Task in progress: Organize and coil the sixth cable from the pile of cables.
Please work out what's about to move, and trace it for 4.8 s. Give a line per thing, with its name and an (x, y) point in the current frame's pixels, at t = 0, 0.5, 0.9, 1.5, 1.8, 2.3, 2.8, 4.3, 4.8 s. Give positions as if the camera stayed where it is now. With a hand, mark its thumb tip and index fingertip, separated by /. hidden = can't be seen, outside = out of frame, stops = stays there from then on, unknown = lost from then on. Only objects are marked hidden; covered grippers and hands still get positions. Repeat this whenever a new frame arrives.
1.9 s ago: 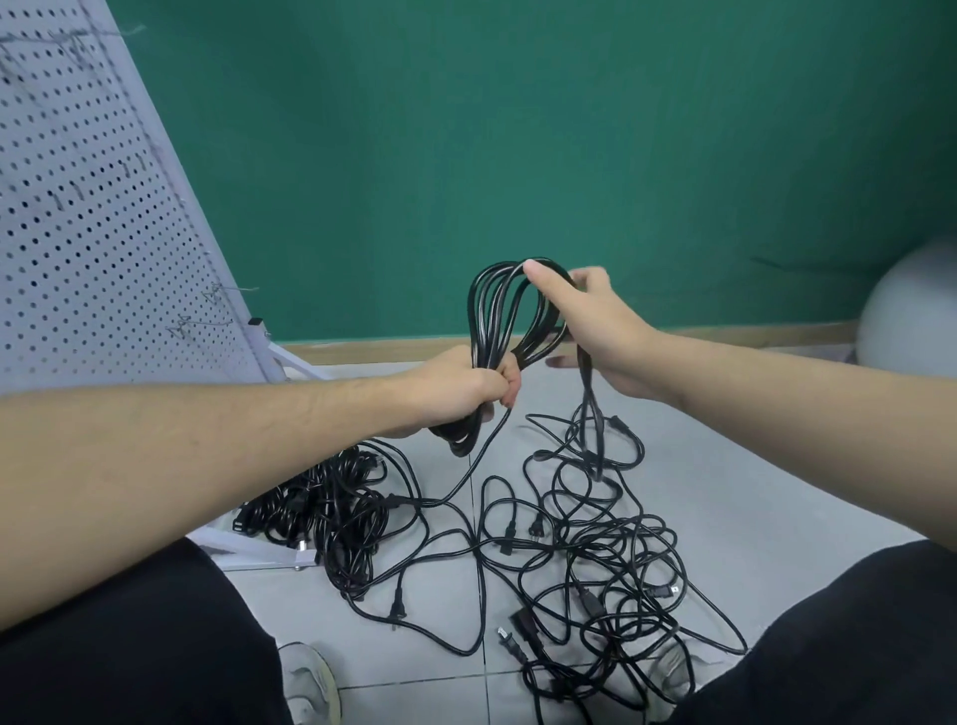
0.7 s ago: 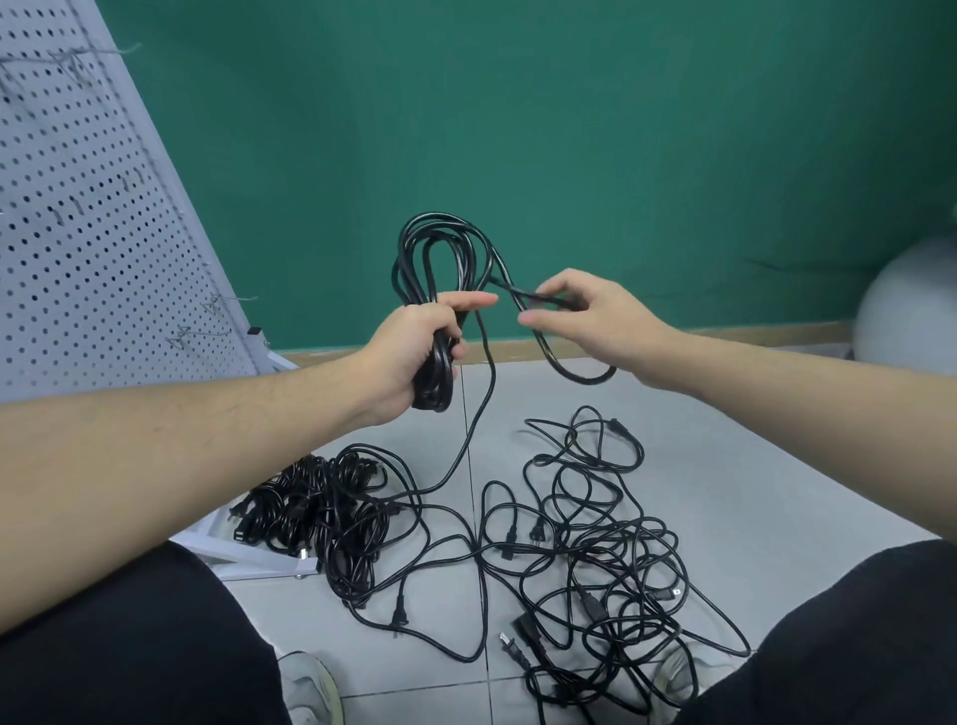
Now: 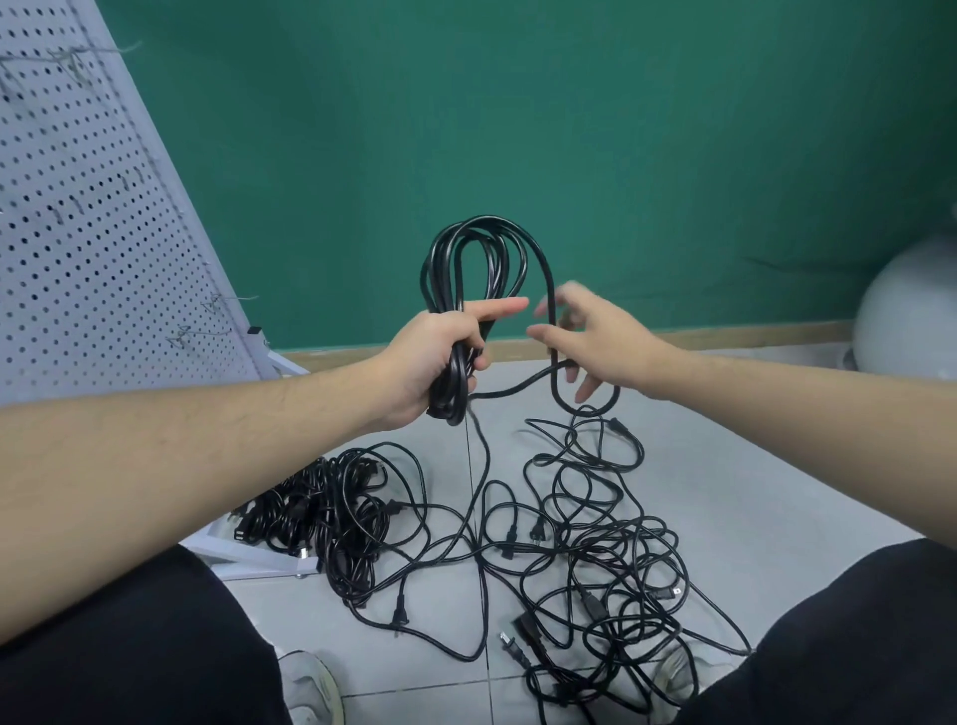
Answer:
long black power cable: (467, 311) (482, 321) (442, 298) (437, 291) (403, 285) (428, 310) (470, 351) (486, 347) (503, 334)
left hand: (476, 349)/(526, 309) (505, 353)/(545, 317) (473, 315)/(490, 277) (467, 304)/(490, 266) (435, 302)/(450, 257) (468, 315)/(472, 317) (506, 392)/(522, 368) (491, 404)/(493, 404) (518, 349)/(505, 353)
right hand: (528, 330)/(544, 321) (510, 354)/(528, 373) (507, 346)/(554, 370) (509, 398)/(506, 386) (507, 394)/(505, 396) (485, 351)/(509, 361) (482, 345)/(554, 337) (504, 279)/(522, 308) (536, 227)/(564, 269)

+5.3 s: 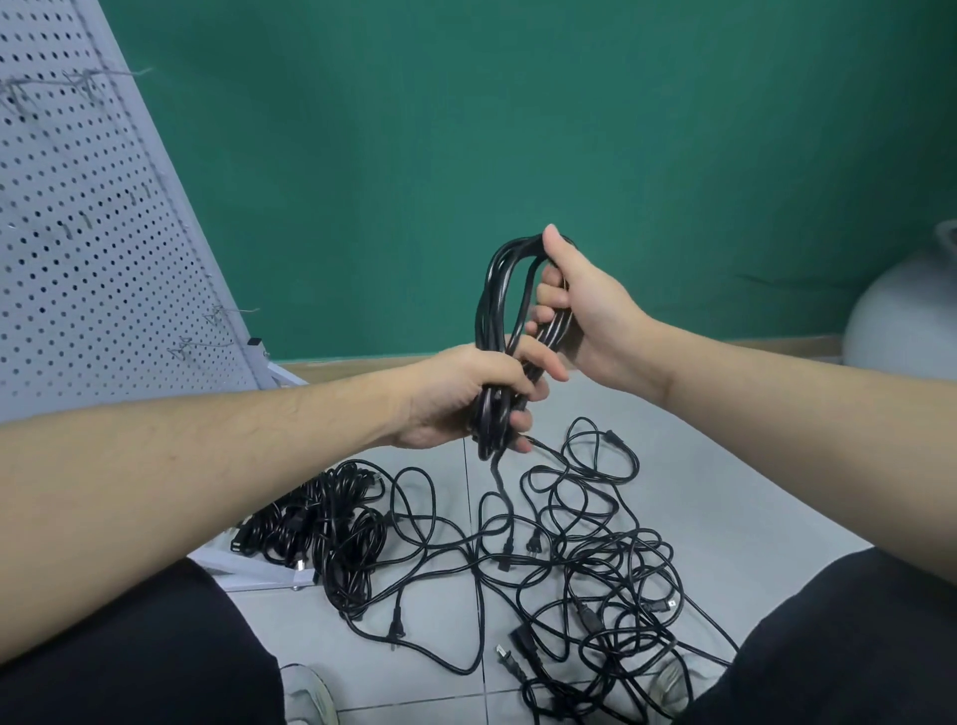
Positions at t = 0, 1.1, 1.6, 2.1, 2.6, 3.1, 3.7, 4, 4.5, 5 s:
long black power cable: (508, 341) (433, 338) (492, 358) (500, 358) (507, 361) (492, 302) (409, 298) (439, 345) (476, 380) (493, 365)
left hand: (535, 397)/(565, 385) (466, 349)/(466, 360) (539, 387)/(512, 401) (534, 375)/(523, 405) (548, 383)/(516, 407) (531, 307)/(506, 341) (452, 302)/(438, 335) (485, 323)/(455, 395) (476, 414)/(466, 433) (517, 391)/(508, 426)
right hand: (550, 229)/(553, 285) (519, 315)/(521, 347) (510, 278)/(524, 314) (510, 274)/(547, 258) (512, 269)/(533, 260) (519, 370)/(486, 373) (502, 457)/(532, 452) (499, 359)/(499, 381) (520, 358)/(522, 355) (517, 296)/(520, 316)

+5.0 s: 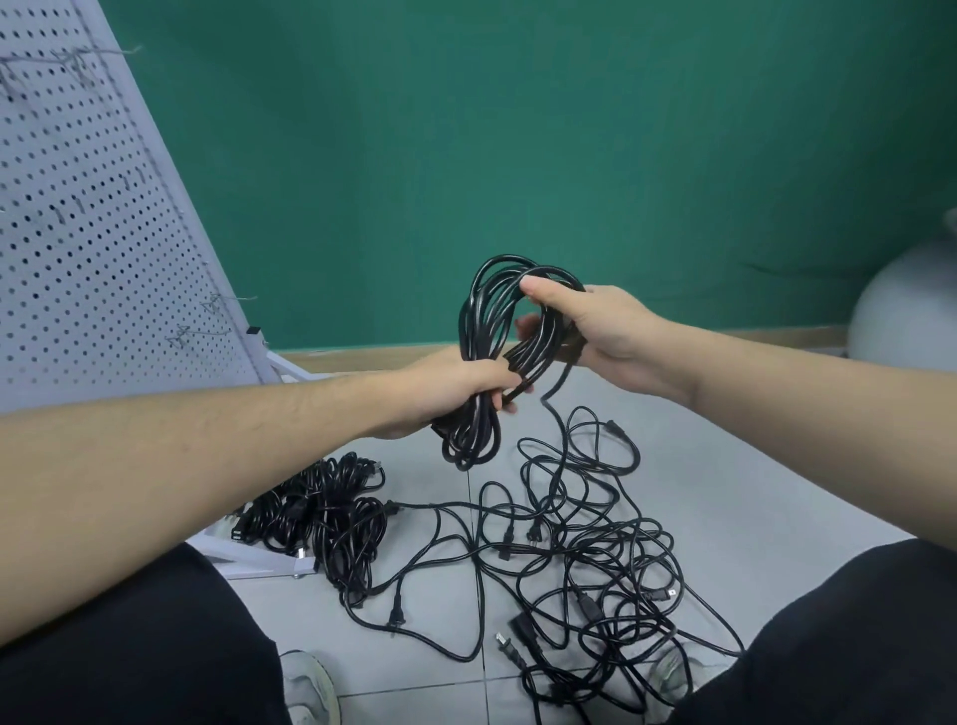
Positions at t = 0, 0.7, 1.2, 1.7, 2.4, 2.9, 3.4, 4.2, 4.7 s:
long black power cable: (493, 351) (499, 320) (425, 257) (412, 306) (472, 351) (501, 342) (510, 332) (455, 264) (424, 309)
left hand: (517, 378)/(508, 412) (530, 342)/(519, 368) (464, 253)/(457, 294) (467, 299)/(436, 349) (498, 374)/(485, 397) (522, 372)/(529, 395) (530, 375)/(537, 393) (475, 284)/(496, 304) (471, 304)/(450, 350)
right hand: (518, 281)/(522, 301) (554, 234)/(510, 298) (479, 411)/(503, 425) (521, 352)/(536, 356) (527, 276)/(530, 290) (536, 252)/(560, 250) (535, 224)/(541, 239) (488, 432)/(525, 428) (504, 351)/(522, 373)

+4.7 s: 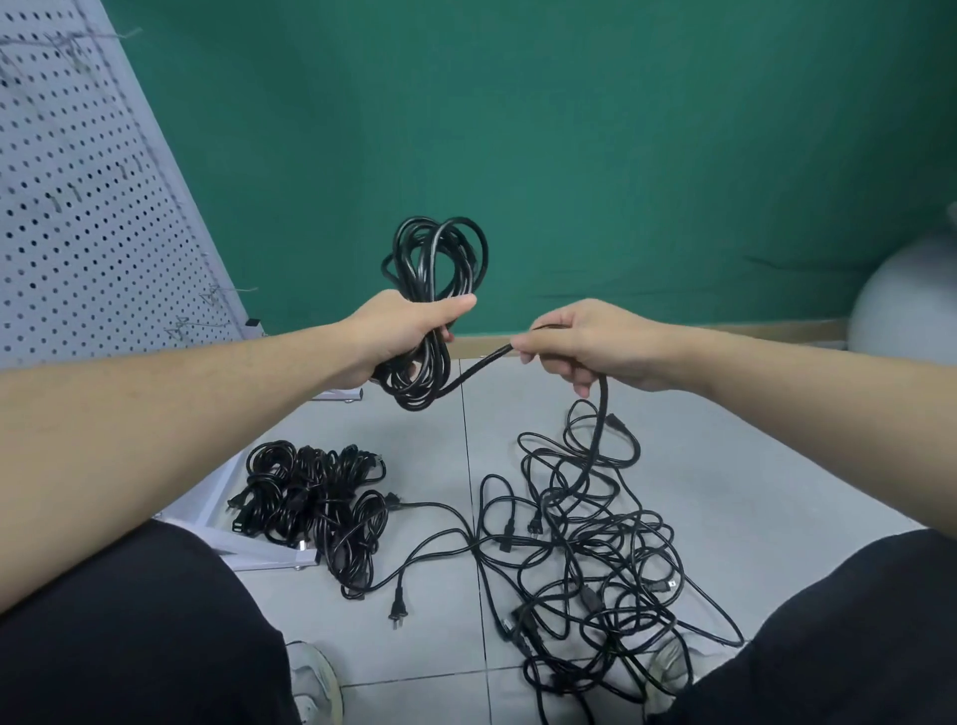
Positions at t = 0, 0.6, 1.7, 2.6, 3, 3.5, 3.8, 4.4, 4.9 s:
long black power cable: (428, 299) (457, 339) (490, 321) (462, 271) (433, 283) (434, 340) (478, 387) (553, 452) (481, 337)
left hand: (475, 294)/(453, 341) (488, 360)/(459, 366) (515, 345)/(501, 368) (479, 266)/(469, 291) (479, 267)/(458, 310) (491, 336)/(449, 378) (502, 442)/(460, 420) (504, 470)/(524, 453) (518, 340)/(480, 317)
right hand: (508, 342)/(526, 364) (492, 299)/(517, 317) (530, 228)/(542, 254) (489, 431)/(519, 441) (517, 446)/(539, 446) (523, 362)/(543, 364) (509, 343)/(544, 334) (530, 295)/(554, 301) (534, 364)/(578, 394)

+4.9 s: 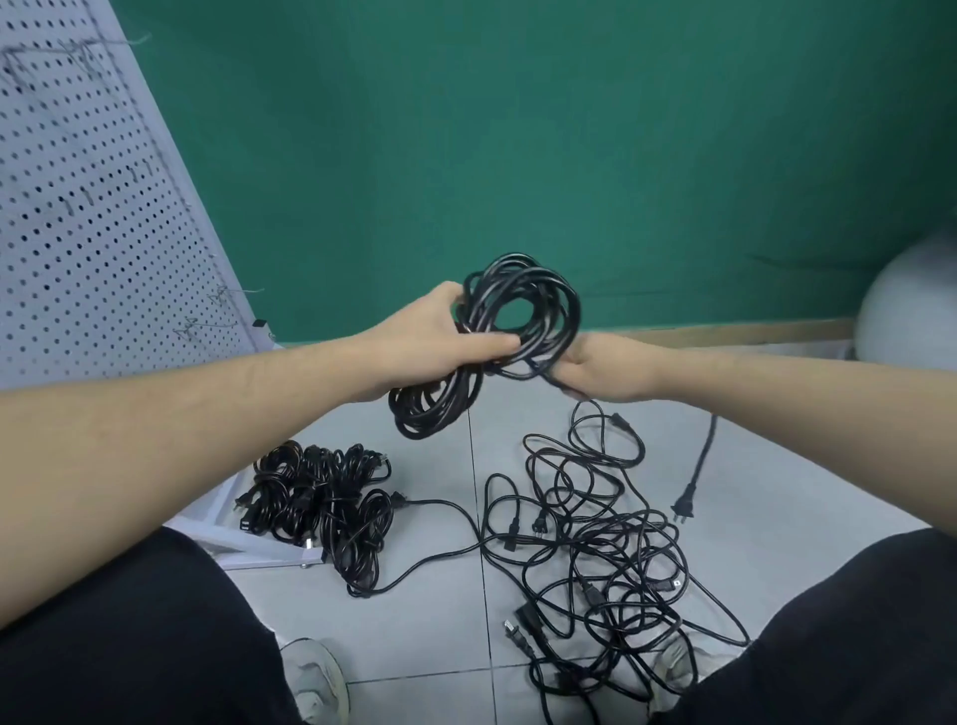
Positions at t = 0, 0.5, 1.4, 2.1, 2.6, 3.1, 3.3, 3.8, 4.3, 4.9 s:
long black power cable: (486, 336) (424, 371) (481, 328) (492, 418) (481, 329) (449, 337) (444, 347) (438, 331) (463, 319) (481, 309)
left hand: (522, 339)/(485, 317) (444, 326)/(403, 367) (495, 288)/(460, 294) (506, 370)/(459, 402) (502, 314)/(486, 285) (462, 312)/(453, 317) (456, 328)/(439, 329) (447, 314)/(450, 330) (489, 296)/(480, 283) (494, 298)/(485, 272)
right hand: (539, 363)/(582, 393) (497, 360)/(490, 359) (511, 364)/(507, 393) (504, 324)/(511, 324) (529, 363)/(523, 383) (523, 347)/(513, 349) (525, 328)/(547, 321) (507, 277)/(489, 272) (485, 283)/(475, 315) (506, 282)/(508, 322)

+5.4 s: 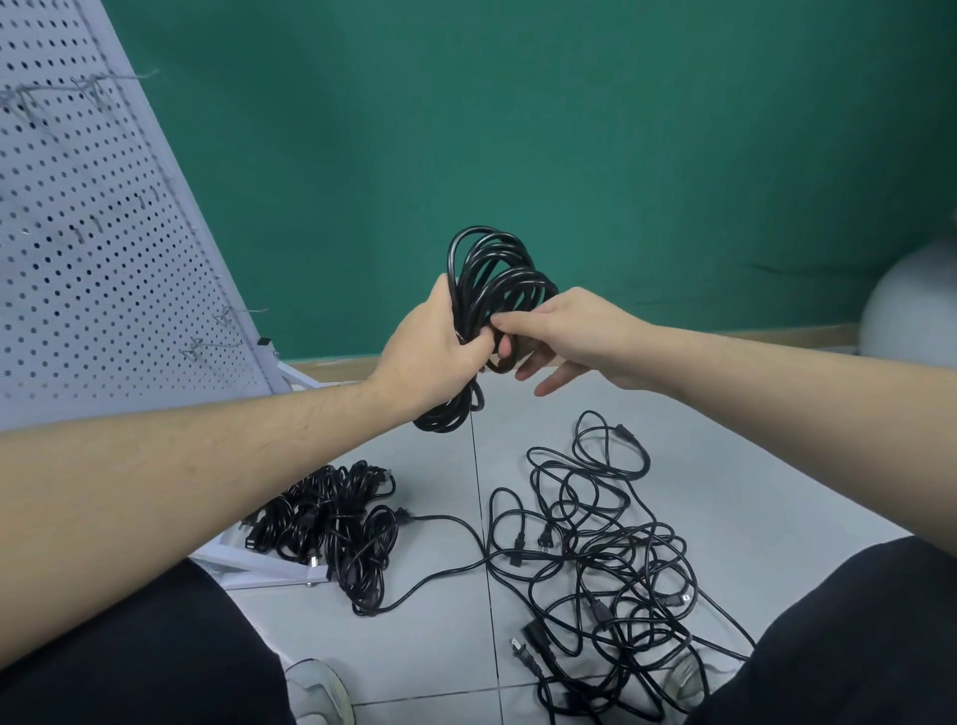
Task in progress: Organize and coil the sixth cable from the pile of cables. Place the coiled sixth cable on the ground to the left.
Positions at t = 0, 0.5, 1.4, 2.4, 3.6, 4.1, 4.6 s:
long black power cable: (477, 324) (487, 328) (472, 344) (413, 380) (411, 446) stops
black power cable: (481, 546) (481, 546) (481, 546) (481, 546) (481, 546) (469, 534) (484, 491)
left hand: (489, 325)/(479, 298) (537, 349)/(498, 301) (488, 313)/(481, 301) (429, 323)/(396, 375) (391, 457)/(388, 458) (400, 515)/(400, 511) (427, 449)/(431, 453)
right hand: (492, 321)/(503, 359) (510, 306)/(557, 340) (516, 278)/(485, 296) (431, 300)/(444, 340) (459, 488)/(455, 483) (463, 522)/(454, 508) (468, 480)/(473, 482)

